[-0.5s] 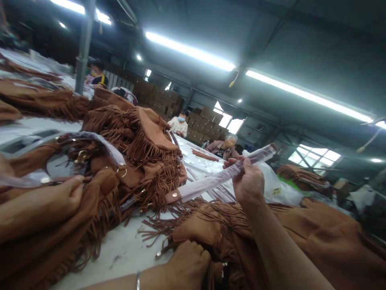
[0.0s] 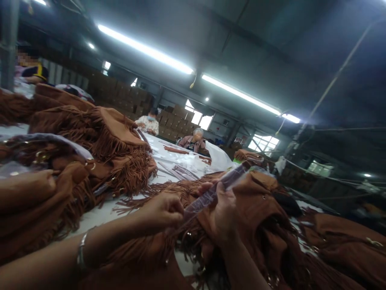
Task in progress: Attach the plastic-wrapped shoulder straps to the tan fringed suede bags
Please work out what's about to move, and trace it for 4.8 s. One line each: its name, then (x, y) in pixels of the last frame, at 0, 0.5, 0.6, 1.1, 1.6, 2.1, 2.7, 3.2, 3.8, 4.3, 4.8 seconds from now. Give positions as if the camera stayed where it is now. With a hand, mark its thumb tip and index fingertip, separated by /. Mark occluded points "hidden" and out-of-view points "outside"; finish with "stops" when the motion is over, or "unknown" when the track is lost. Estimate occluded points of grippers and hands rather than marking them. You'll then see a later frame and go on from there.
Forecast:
plastic-wrapped shoulder strap: (211, 196) outside outside outside outside outside outside outside (210, 288) (209, 288) (202, 281)
tan fringed suede bag: (148, 266) (148, 266) (148, 266) (148, 266) (148, 266) outside outside outside outside outside outside
right hand: (220, 180)/(215, 182) (238, 236)/(225, 228) (243, 246)/(225, 233) (229, 264)/outside (212, 227)/(206, 225) (216, 235)/(208, 224) (199, 217)/(203, 231) (196, 221)/(192, 231) (195, 223)/(193, 237) (195, 222)/(192, 234) (187, 225)/(186, 234)

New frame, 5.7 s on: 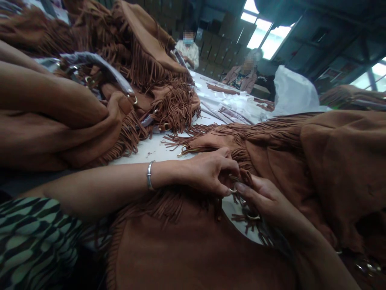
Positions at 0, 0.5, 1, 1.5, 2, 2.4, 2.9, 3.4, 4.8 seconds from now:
plastic-wrapped shoulder strap: (277, 240) (258, 230) (292, 239) (273, 245) (261, 237) (259, 234) (253, 232) (256, 235) (258, 227)
tan fringed suede bag: (184, 250) (185, 240) (187, 241) (185, 250) (185, 249) (185, 243) (183, 242) (183, 244) (180, 239)
left hand: (229, 192)/(237, 179) (231, 182)/(230, 168) (235, 188)/(234, 172) (235, 189)/(228, 178) (233, 190)/(227, 178) (229, 188)/(238, 176) (228, 183)/(235, 171) (230, 190)/(239, 175) (225, 185)/(222, 176)
right hand: (233, 186)/(224, 180) (232, 169)/(232, 180) (236, 175)/(242, 184) (235, 182)/(236, 184) (247, 177)/(239, 189) (247, 178)/(239, 190) (241, 178)/(235, 182) (232, 176)/(235, 185) (230, 182)/(233, 194)

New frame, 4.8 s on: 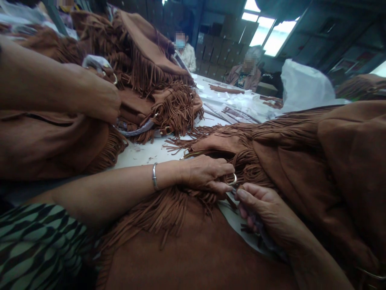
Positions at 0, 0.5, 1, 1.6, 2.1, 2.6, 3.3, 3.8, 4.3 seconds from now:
plastic-wrapped shoulder strap: (271, 242) (275, 239) (267, 237) (270, 242) (265, 237) (260, 240) (260, 240) (264, 237) (252, 230)
tan fringed suede bag: (181, 254) (185, 256) (183, 259) (185, 262) (182, 258) (184, 256) (181, 261) (181, 262) (181, 257)
left hand: (231, 191)/(227, 181) (231, 193)/(226, 184) (233, 197)/(224, 192) (234, 199)/(223, 195) (230, 198)/(224, 187) (225, 191)/(223, 178) (233, 179)/(225, 186) (238, 185)/(226, 191) (235, 175)/(226, 182)
right hand: (236, 188)/(240, 202) (240, 175)/(238, 176) (235, 175)/(233, 176) (236, 180)/(233, 175) (234, 186)/(232, 166) (230, 186)/(233, 165) (234, 187)/(240, 163) (238, 191)/(237, 162) (228, 185)/(230, 171)

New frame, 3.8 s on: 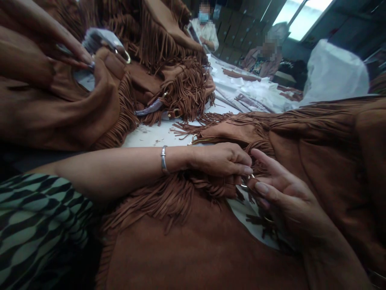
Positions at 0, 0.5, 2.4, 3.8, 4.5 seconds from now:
plastic-wrapped shoulder strap: (277, 231) (263, 222) (313, 193) hidden outside
tan fringed suede bag: (187, 245) (187, 240) outside outside outside
left hand: (254, 176)/(239, 181) (250, 166)/(239, 172) (346, 263)/(322, 289) outside/(349, 282) outside
right hand: (254, 182)/(252, 152) (242, 175)/(243, 161) (300, 162)/(292, 168) unknown

